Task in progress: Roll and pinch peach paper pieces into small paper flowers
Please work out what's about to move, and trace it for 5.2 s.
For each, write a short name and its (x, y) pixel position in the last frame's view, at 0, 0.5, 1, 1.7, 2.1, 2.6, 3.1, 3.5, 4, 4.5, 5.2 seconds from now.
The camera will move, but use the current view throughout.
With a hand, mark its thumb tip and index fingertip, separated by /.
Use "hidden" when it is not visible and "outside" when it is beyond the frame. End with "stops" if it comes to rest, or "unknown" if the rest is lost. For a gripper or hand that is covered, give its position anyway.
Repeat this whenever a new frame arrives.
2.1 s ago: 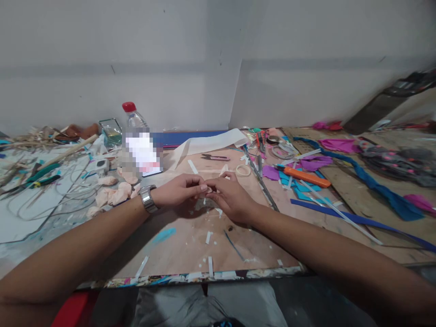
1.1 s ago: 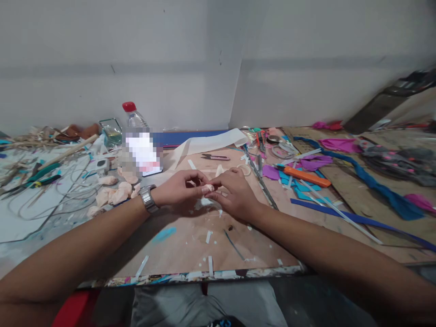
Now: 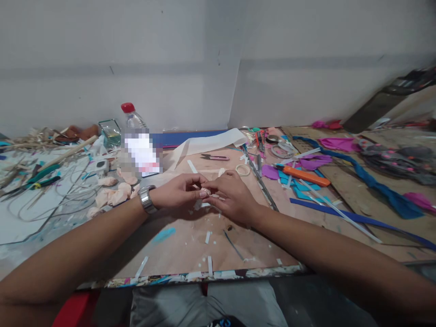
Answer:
peach paper flower strip: (204, 193) (205, 187) (204, 186) (204, 186) (205, 186) (203, 182) (204, 189) (203, 191) (204, 183) stops
left hand: (211, 194)/(207, 193) (208, 182)/(208, 187) (211, 189)/(209, 187) (209, 184)/(211, 188) (211, 190)/(212, 189) (209, 183)/(209, 189) (209, 189)/(215, 193) (213, 195)/(209, 193) (208, 180)/(206, 186) (208, 180)/(206, 186) (208, 179)/(206, 183)
right hand: (203, 200)/(201, 189) (207, 193)/(203, 183) (207, 190)/(205, 185) (207, 191)/(201, 175) (206, 192)/(200, 177) (208, 190)/(211, 188) (207, 194)/(201, 184) (206, 194)/(206, 187) (205, 195)/(208, 183) (211, 187)/(212, 184) (214, 185)/(210, 183)

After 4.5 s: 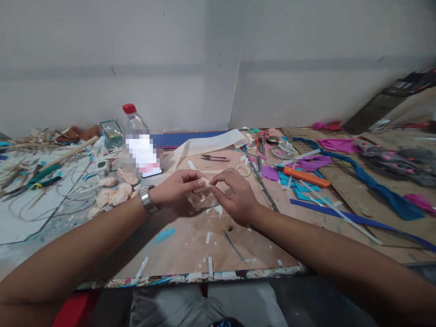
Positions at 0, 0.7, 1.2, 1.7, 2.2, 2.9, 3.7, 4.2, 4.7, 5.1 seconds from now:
left hand: (208, 180)/(206, 187) (208, 180)/(207, 183) (208, 178)/(204, 183) (209, 182)/(206, 187) (201, 171)/(199, 178) (204, 174)/(202, 183) (209, 181)/(205, 186) (210, 184)/(205, 191) (210, 187)/(207, 195) (211, 182)/(201, 183)
right hand: (212, 188)/(212, 185) (214, 185)/(210, 183) (212, 186)/(209, 183) (218, 190)/(210, 191) (208, 191)/(204, 183) (206, 191)/(206, 183) (207, 194)/(209, 191) (208, 191)/(212, 189) (207, 197)/(201, 188) (207, 192)/(208, 184)

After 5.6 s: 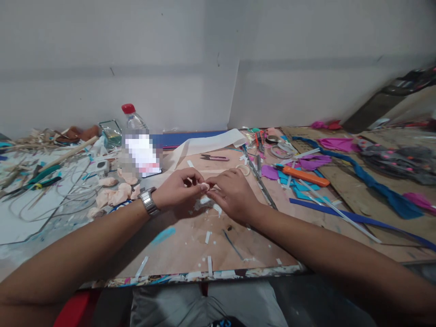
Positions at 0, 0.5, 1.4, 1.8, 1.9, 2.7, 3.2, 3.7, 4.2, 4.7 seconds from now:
left hand: (210, 186)/(203, 187) (207, 188)/(200, 190) (209, 180)/(203, 184) (206, 176)/(198, 182) (206, 176)/(198, 182) (205, 183)/(208, 185) (207, 191)/(208, 193) (211, 190)/(204, 192) (207, 189)/(202, 192) (210, 192)/(205, 195)

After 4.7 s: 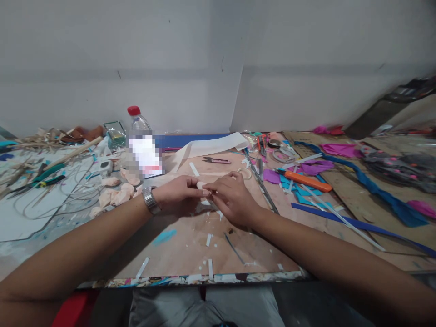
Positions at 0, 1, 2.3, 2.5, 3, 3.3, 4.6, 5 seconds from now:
peach paper flower strip: (202, 186) (203, 187) (203, 194) (203, 193) (203, 195) (203, 197) (206, 190) (206, 185)
right hand: (212, 194)/(203, 189) (208, 201)/(201, 187) (205, 208)/(201, 191) (206, 207)/(203, 192) (208, 202)/(209, 202) (206, 205)/(207, 200) (210, 196)/(205, 187) (210, 194)/(209, 179)

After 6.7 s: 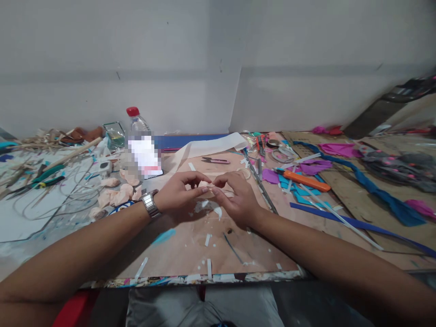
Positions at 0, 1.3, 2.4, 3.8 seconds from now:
left hand: (211, 189)/(211, 184) (206, 187)/(208, 185) (208, 188)/(211, 183) (209, 191)/(213, 172)
right hand: (213, 190)/(214, 187) (208, 195)/(209, 189) (209, 192)/(210, 190) (208, 195)/(199, 188)

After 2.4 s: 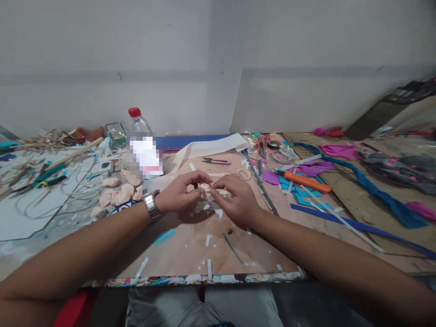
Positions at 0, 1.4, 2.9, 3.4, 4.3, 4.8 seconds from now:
left hand: (208, 188)/(212, 184) (210, 192)/(214, 173) (209, 186)/(206, 177) (210, 187)/(207, 178) (212, 191)/(210, 186) (208, 186)/(207, 183)
right hand: (210, 192)/(211, 191) (208, 196)/(200, 188) (212, 187)/(216, 183) (211, 189)/(212, 185) (208, 197)/(205, 187) (208, 195)/(205, 185)

